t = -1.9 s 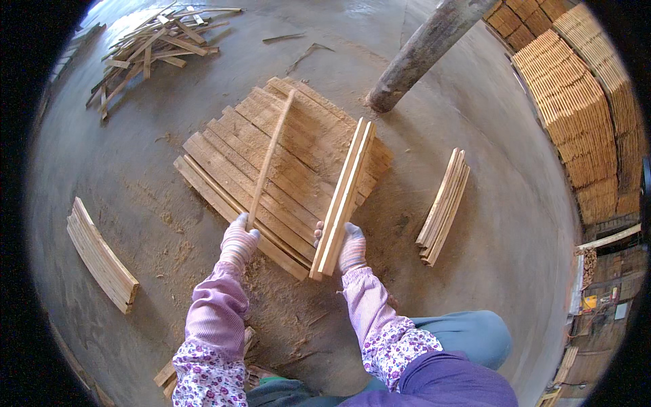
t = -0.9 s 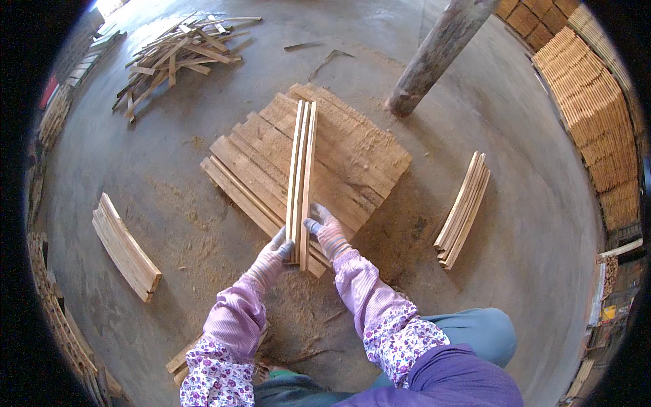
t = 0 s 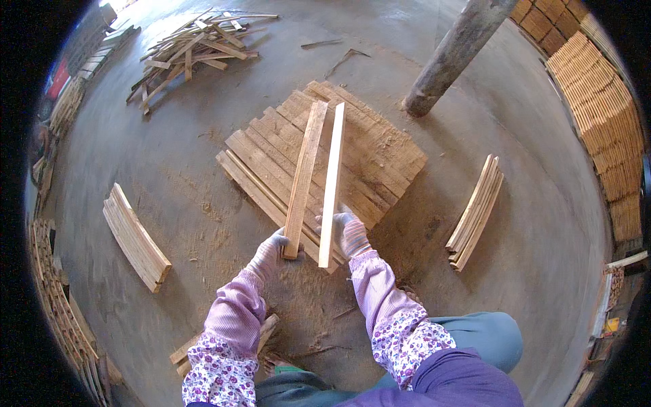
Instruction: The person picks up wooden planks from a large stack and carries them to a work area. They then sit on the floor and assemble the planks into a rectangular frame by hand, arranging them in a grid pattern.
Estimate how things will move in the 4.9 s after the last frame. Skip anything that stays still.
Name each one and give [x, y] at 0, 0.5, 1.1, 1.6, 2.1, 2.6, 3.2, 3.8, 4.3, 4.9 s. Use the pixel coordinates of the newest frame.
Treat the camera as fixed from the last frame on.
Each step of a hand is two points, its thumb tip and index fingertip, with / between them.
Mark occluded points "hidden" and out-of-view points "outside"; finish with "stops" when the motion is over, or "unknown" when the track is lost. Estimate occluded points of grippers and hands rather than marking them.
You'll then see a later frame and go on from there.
thin wooden slat: [306, 175] [307, 169] [306, 174] [302, 162] [161, 190] [138, 215] [143, 221] stops
pale wooden slat: [332, 181] [314, 170] [354, 172] [305, 161] [161, 189] [136, 216] [141, 223] stops
wooden slat: [335, 185] [322, 173] [342, 169] [341, 169] [341, 169] [351, 170] [216, 236] [212, 328] [234, 324] [234, 324]
left hand: [286, 240]/[293, 226] [304, 238]/[303, 229] [292, 230]/[299, 226] [319, 229]/[305, 220] [208, 232]/[196, 229] [164, 245]/[151, 240] [215, 211]/[213, 202] [208, 348]/[197, 333] [230, 350]/[213, 331] [256, 269]/[249, 245]
right hand: [329, 215]/[325, 201] [311, 212]/[311, 211] [341, 209]/[359, 201] [305, 208]/[301, 214] [269, 212]/[271, 203] [346, 200]/[353, 188] [236, 288]/[235, 270] [412, 180]/[417, 168] [407, 177]/[410, 184] [402, 178]/[407, 178]

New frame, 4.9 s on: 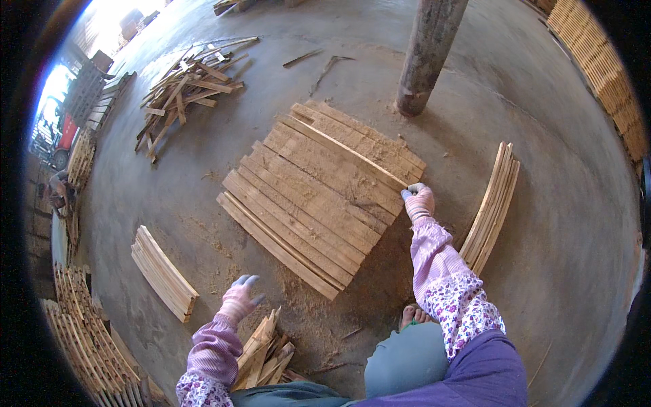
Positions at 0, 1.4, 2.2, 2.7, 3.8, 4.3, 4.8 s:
dusty wooden slat: [348, 153] [242, 341] hidden hidden hidden hidden hidden
rough wooden slat: [286, 238] [286, 238] [284, 239] [317, 221] hidden hidden hidden
pair of wooden slats: [276, 248] [276, 248] [276, 248] [269, 258] [265, 256] [260, 251] [258, 260]
left hand: [265, 299]/[257, 278] [231, 368]/[222, 353] [296, 276]/[282, 256] [304, 273]/[272, 266] [296, 280]/[280, 277] [305, 275]/[285, 275] [292, 274]/[295, 267]
right hand: [403, 191]/[409, 190] [349, 289]/[333, 265] [345, 279]/[337, 267] [362, 296]/[352, 278] [304, 283]/[301, 266] [311, 273]/[301, 254] [296, 281]/[289, 262]

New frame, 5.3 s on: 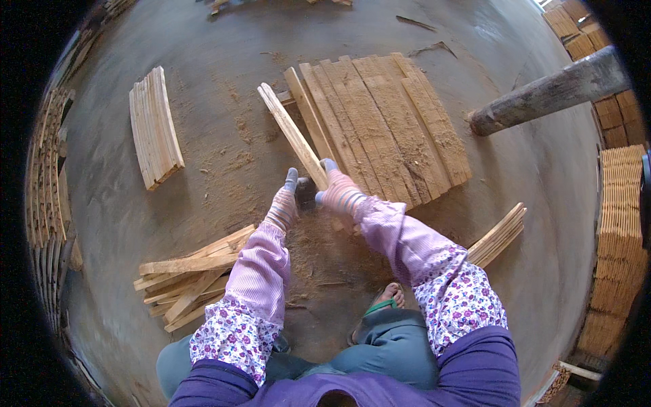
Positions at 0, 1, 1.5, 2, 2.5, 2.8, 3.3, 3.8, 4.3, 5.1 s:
pair of wooden slats: [300, 148] [487, 221] [512, 218] [512, 218] hidden hidden hidden hidden hidden hidden
wooden slat: [314, 132] [321, 157] [342, 150] [486, 208] [502, 226] [498, 220] [498, 220] [498, 220] hidden hidden
thin rough wooden slat: hidden hidden hidden [335, 142] [342, 150] [296, 157] [311, 155] [316, 161] [315, 152] [306, 157]
thick wooden slat: hidden hidden hidden hidden hidden [363, 135] [364, 125] [362, 146] [398, 166] [491, 214]
wooden slat: hidden hidden hidden hidden hidden [352, 156] [352, 156] [352, 156] [392, 167] [495, 218]
left hand: [293, 169]/[314, 179] [326, 193]/[320, 181] [361, 201]/[352, 180] [359, 187]/[338, 165] [339, 176]/[335, 166] [303, 175]/[304, 176] [336, 179]/[321, 174] [348, 180]/[331, 173] [332, 170]/[325, 173] [326, 172]/[315, 177]
right hand: [318, 197]/[326, 167] [471, 235]/[480, 241] [454, 207]/[468, 196] [469, 217]/[474, 222] [479, 223]/[496, 219] [375, 194]/[376, 173] [384, 184]/[381, 164] [379, 190]/[368, 173] [409, 194]/[390, 196] [471, 230]/[489, 223]

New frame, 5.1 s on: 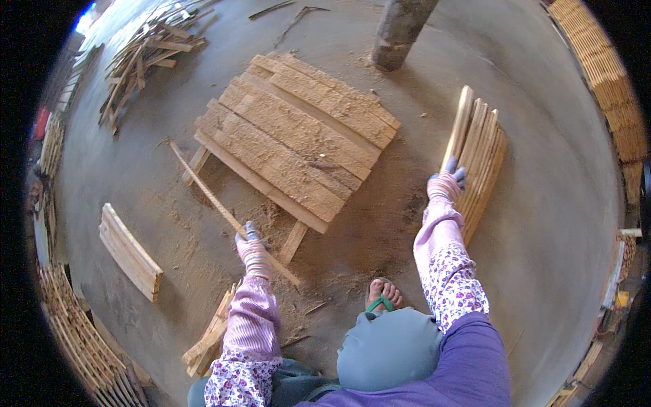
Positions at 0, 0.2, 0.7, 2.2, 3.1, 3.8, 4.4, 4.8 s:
thin rough wooden slat: [230, 216] [230, 219] [242, 204] [235, 206] stops
wooden slat: [267, 171] [267, 171] [267, 171] [251, 183] [211, 329] hidden hidden hidden
wooden slat: hidden hidden [278, 153] [278, 153] [268, 168] [224, 287] [207, 325] hidden
wooden slat: hidden hidden hidden hidden [264, 158] [264, 158] [261, 158] [240, 188]
left hand: [250, 219]/[249, 226] [249, 217]/[251, 223] [270, 210]/[243, 212] [263, 222]/[236, 207] [206, 348]/[198, 333] [225, 314]/[206, 290] [205, 340]/[201, 333] [258, 248]/[243, 236]
right hand: [439, 176]/[457, 157] [403, 174]/[418, 147] [319, 223]/[312, 208] [315, 227]/[306, 212] [318, 203]/[309, 203] [285, 304]/[268, 289] [329, 207]/[321, 190] [317, 236]/[307, 221]

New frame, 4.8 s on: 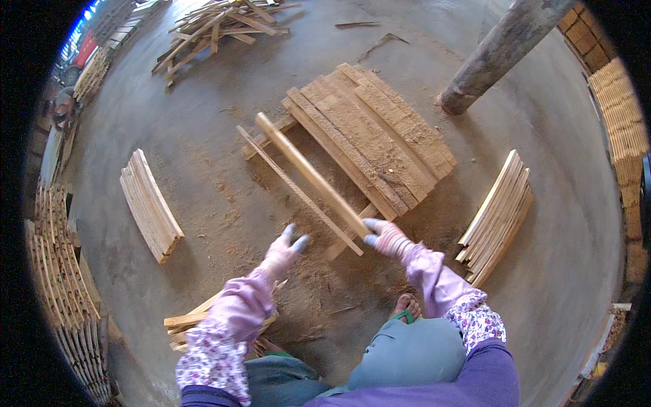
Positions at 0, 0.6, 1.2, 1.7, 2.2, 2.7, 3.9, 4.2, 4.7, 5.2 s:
wooden slat: [339, 159] [337, 151] [335, 165] [252, 242] [216, 298] hidden hidden hidden hidden hidden
dusty wooden slat: hidden [353, 150] [353, 150] [353, 150] [353, 150] [353, 150] [199, 282] stops
rough wooden slat: hidden hidden hidden hidden [366, 143] [366, 143] [355, 151] [338, 155] [343, 161] [331, 171]
left hand: [309, 237]/[292, 223] [336, 221]/[300, 206] [321, 216]/[295, 203] [267, 251]/[275, 239] [226, 308]/[213, 294] [227, 298]/[216, 285] [217, 293]/[205, 284] [223, 285]/[215, 276] [227, 282]/[220, 269] [233, 281]/[226, 267]
right hand: [367, 241]/[361, 226] [379, 215]/[375, 201] [374, 215]/[364, 209] [376, 226]/[379, 206] [421, 202]/[428, 189] [386, 221]/[398, 199] [398, 195]/[394, 185] [397, 218]/[385, 195] [388, 223]/[397, 198] [370, 232]/[365, 228]

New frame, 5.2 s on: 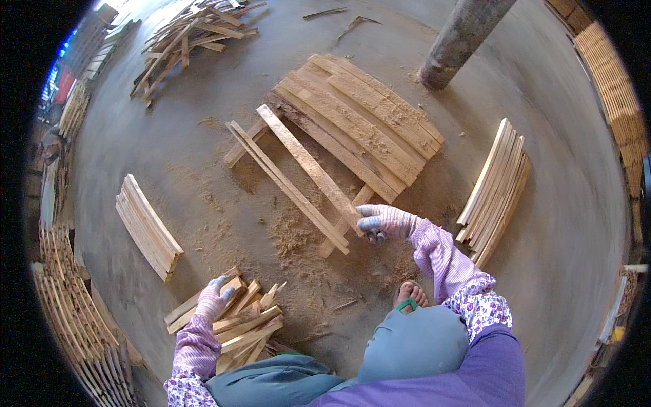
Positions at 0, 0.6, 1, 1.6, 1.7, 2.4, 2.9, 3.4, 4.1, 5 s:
wooden slat: [290, 184] [290, 184] [290, 184] [290, 184] [290, 184] [290, 184] [282, 191] [275, 177] [477, 162] [489, 160]
bark-edged wooden slat: [334, 150] [334, 150] [316, 138] [164, 244] [169, 243] hidden hidden hidden hidden hidden
wooden slat: [342, 140] [342, 140] [342, 140] [342, 140] [337, 134] [443, 170] [483, 172] [487, 164] [487, 164] hidden
left hand: [232, 291]/[224, 278] [220, 296]/[210, 286] [229, 280]/[222, 269] [176, 264]/[177, 262] [178, 276]/[174, 271] [273, 252]/[261, 234] [302, 216]/[294, 199] [302, 207]/[295, 190] [310, 213]/[302, 201] [281, 203]/[292, 204]
right hand: [357, 225]/[352, 221] [267, 107]/[261, 78] [344, 171]/[343, 164] [323, 176]/[328, 155] [349, 172]/[351, 149] [435, 202]/[435, 189] [468, 195]/[476, 182] [355, 210]/[362, 169] [468, 180]/[480, 181] [407, 172]/[407, 150]

